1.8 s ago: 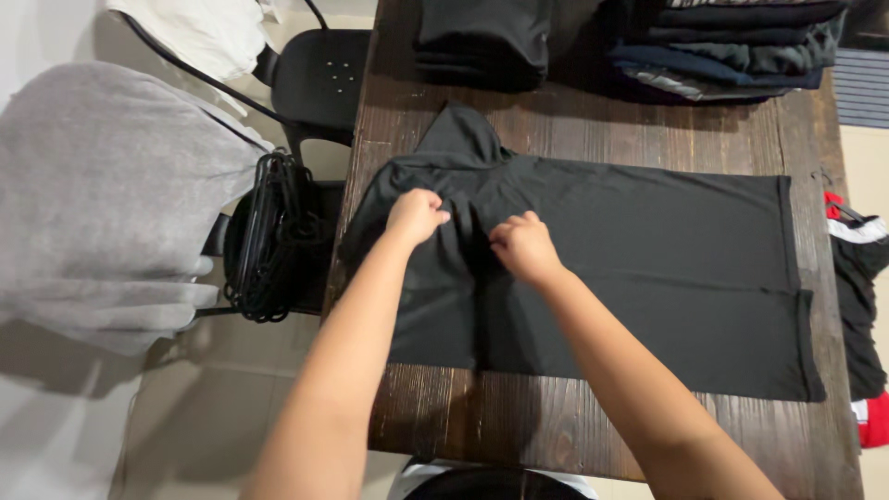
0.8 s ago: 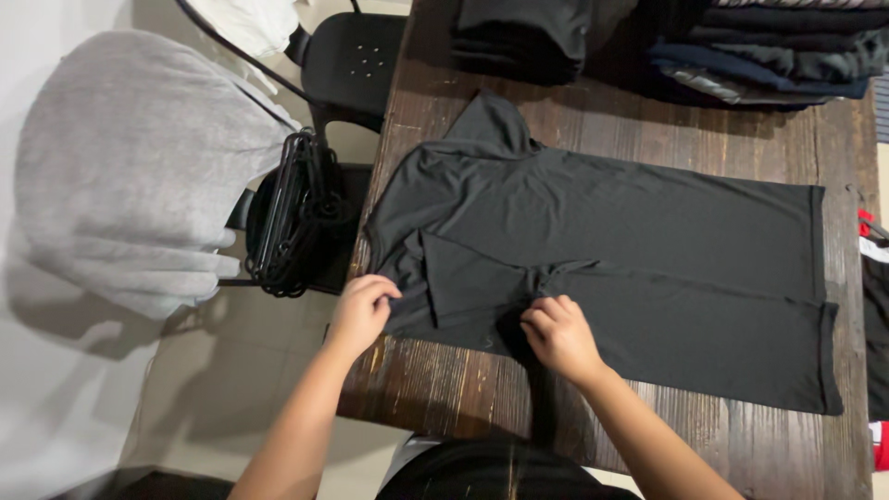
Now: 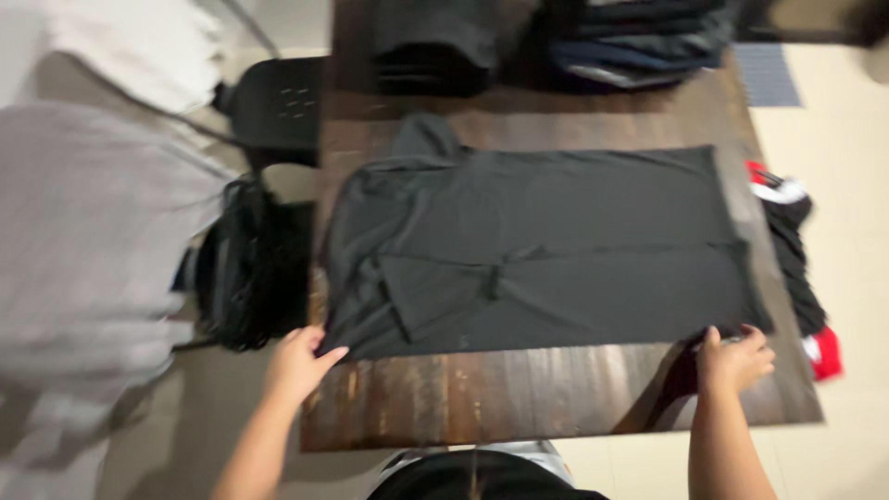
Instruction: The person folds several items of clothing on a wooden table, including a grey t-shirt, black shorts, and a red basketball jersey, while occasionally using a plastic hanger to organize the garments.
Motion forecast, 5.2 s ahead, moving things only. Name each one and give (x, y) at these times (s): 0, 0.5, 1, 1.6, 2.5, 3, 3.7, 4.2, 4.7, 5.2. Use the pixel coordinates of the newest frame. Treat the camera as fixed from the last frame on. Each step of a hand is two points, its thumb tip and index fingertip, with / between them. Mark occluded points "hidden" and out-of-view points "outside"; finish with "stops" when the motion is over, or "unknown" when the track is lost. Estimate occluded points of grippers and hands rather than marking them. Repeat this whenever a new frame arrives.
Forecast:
dark grey t-shirt: (528, 250) (536, 258) (532, 265) (549, 263) (570, 270) (561, 295) (547, 291) (528, 293) stops
left hand: (343, 349)/(323, 334) (346, 354)/(326, 334) (326, 371)/(311, 357) (411, 199)/(400, 181) (406, 175)/(397, 156) (421, 294)/(427, 287) (422, 311)/(429, 302) (336, 259)/(331, 237) (329, 248)/(331, 239) (323, 253)/(329, 242)
right hand: (711, 328)/(750, 327) (739, 317)/(765, 335) (736, 296)/(761, 282) (677, 190)/(674, 172) (735, 198)/(732, 192) (754, 279)/(753, 268) (625, 277)/(624, 255) (426, 282)/(425, 267) (445, 317)/(441, 298) (439, 381)/(420, 364)

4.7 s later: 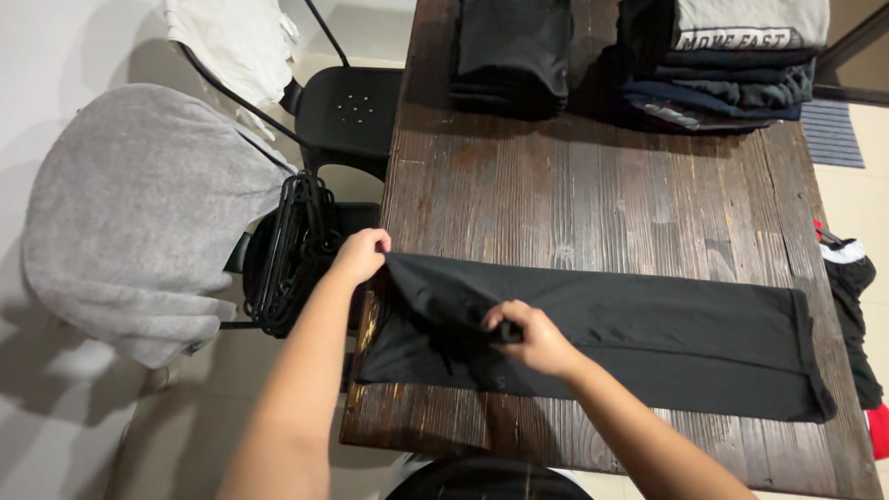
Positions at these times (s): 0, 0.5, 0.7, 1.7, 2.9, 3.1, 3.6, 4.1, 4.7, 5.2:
dark grey t-shirt: (583, 336) (582, 331) (585, 336) (576, 347) (580, 335) (581, 337) (579, 336) (585, 331) (593, 331) (602, 344)
left hand: (381, 256)/(385, 248) (375, 260)/(382, 250) (377, 267)/(383, 258) (540, 371)/(542, 358) (460, 412)/(463, 405) (460, 410)/(463, 400) (456, 407)/(460, 399) (467, 379)/(460, 364) (441, 346)/(449, 326) (466, 333)/(461, 310)
right hand: (497, 347)/(495, 327) (484, 412)/(467, 391) (545, 386)/(535, 367) (805, 382)/(800, 375) (500, 349)/(501, 336) (531, 347)/(524, 334) (516, 367)/(515, 336) (557, 349)/(546, 337) (531, 314)/(535, 290) (658, 334)/(674, 317)

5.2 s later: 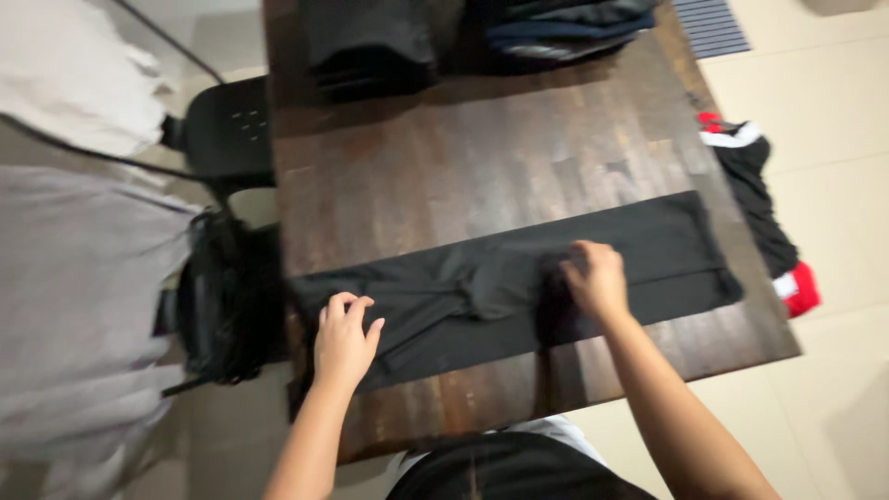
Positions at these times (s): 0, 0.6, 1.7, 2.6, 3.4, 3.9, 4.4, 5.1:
dark grey t-shirt: (514, 292) (512, 290) (519, 279) (509, 283) (459, 299) (447, 299) (455, 297) (458, 288)
left hand: (381, 324)/(369, 304) (489, 314)/(496, 305) (475, 295)/(461, 273) (538, 280)/(534, 271) (482, 277)/(475, 266) (487, 283)/(471, 265) (525, 331)/(531, 322) (532, 324)/(528, 316)
right hand: (566, 264)/(575, 245) (712, 258)/(708, 247) (645, 237)/(657, 207) (662, 247)/(675, 243) (500, 291)/(499, 258) (508, 271)/(506, 263) (538, 228)/(535, 219) (535, 218)/(531, 203)

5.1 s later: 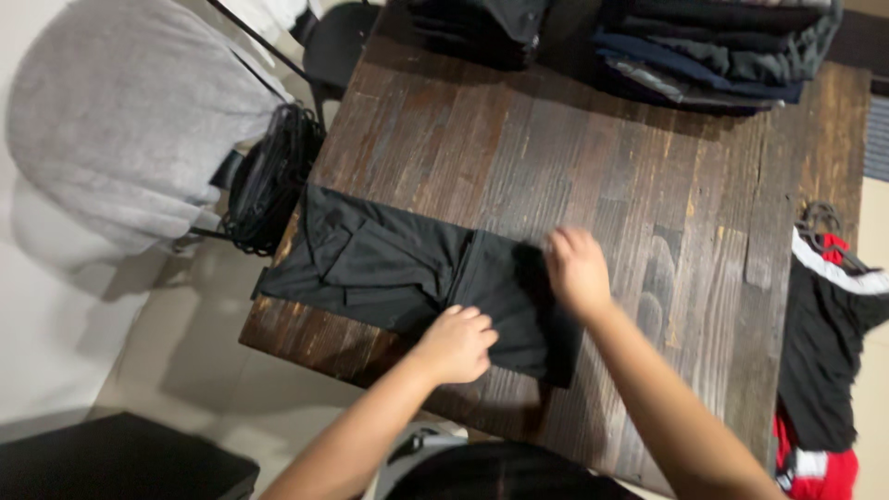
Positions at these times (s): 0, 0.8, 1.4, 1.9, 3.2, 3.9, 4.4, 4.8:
dark grey t-shirt: (431, 285) (434, 291) (436, 295) (437, 298) (426, 292) (438, 301) (369, 284) (355, 276)
left hand: (481, 357)/(483, 347) (470, 283)/(451, 258) (483, 287)/(473, 259) (483, 309)/(497, 280) (473, 328)/(458, 296) (453, 327)/(448, 299) (322, 229)/(338, 234) (297, 232)/(318, 240)
right hand: (544, 258)/(547, 241) (587, 327)/(615, 299) (588, 328)/(608, 302) (594, 329)/(599, 315) (567, 311)/(597, 285) (579, 305)/(574, 290) (381, 271)/(408, 238) (299, 267)/(326, 231)

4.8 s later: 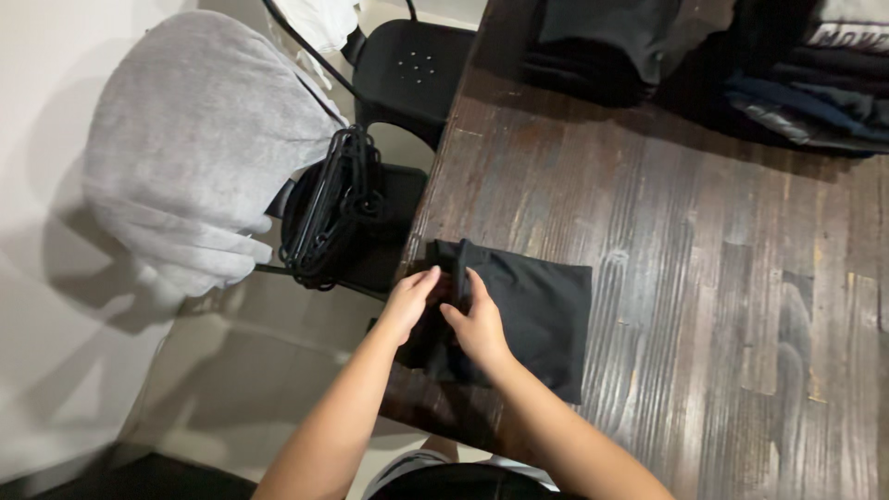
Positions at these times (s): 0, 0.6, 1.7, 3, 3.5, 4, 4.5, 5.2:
dark grey t-shirt: (500, 319) (503, 325) (492, 324) (507, 341) (538, 365) (528, 308) (519, 306) (562, 215)
left hand: (435, 269)/(448, 276) (452, 290)/(438, 277) (501, 346)/(485, 308) (485, 382)/(483, 340) (463, 302)/(466, 286) (461, 330)/(463, 328) (482, 331)/(470, 342) (527, 193)/(511, 153)
right hand: (446, 309)/(468, 270) (547, 309)/(555, 281) (512, 342)/(511, 297) (576, 358)/(531, 352) (604, 323)/(579, 301) (636, 309)/(643, 296) (542, 266)/(551, 242) (613, 220)/(604, 186)

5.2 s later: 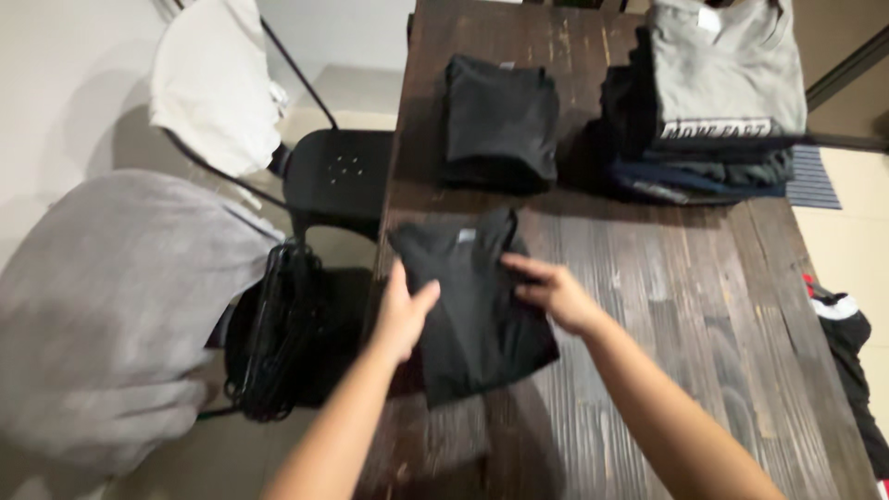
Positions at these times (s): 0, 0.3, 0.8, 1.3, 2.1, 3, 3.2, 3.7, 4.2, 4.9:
dark grey t-shirt: (472, 306) (504, 132) (494, 117) (503, 108) (474, 155) stops
black shorts with white waistband on a hanger: (850, 361) (850, 361) (850, 361) (850, 361) (850, 361) (798, 385) (783, 389) (807, 392) outside (843, 432)
left hand: (436, 286)/(414, 249) (463, 81)/(451, 61) (463, 56)/(443, 53) (461, 122)/(446, 102) (721, 298)/(714, 297) (762, 279)/(756, 279) (763, 278)/(757, 277) (757, 277)/(750, 276) (786, 292)/(779, 292) (649, 269)/(627, 229)
right hand: (520, 294)/(505, 263) (557, 120)/(548, 88) (540, 99)/(541, 81) (541, 155)/(569, 132) (787, 322)/(799, 311) (715, 306)/(717, 299) (699, 301)/(702, 298) (759, 329)/(785, 323) outside outside

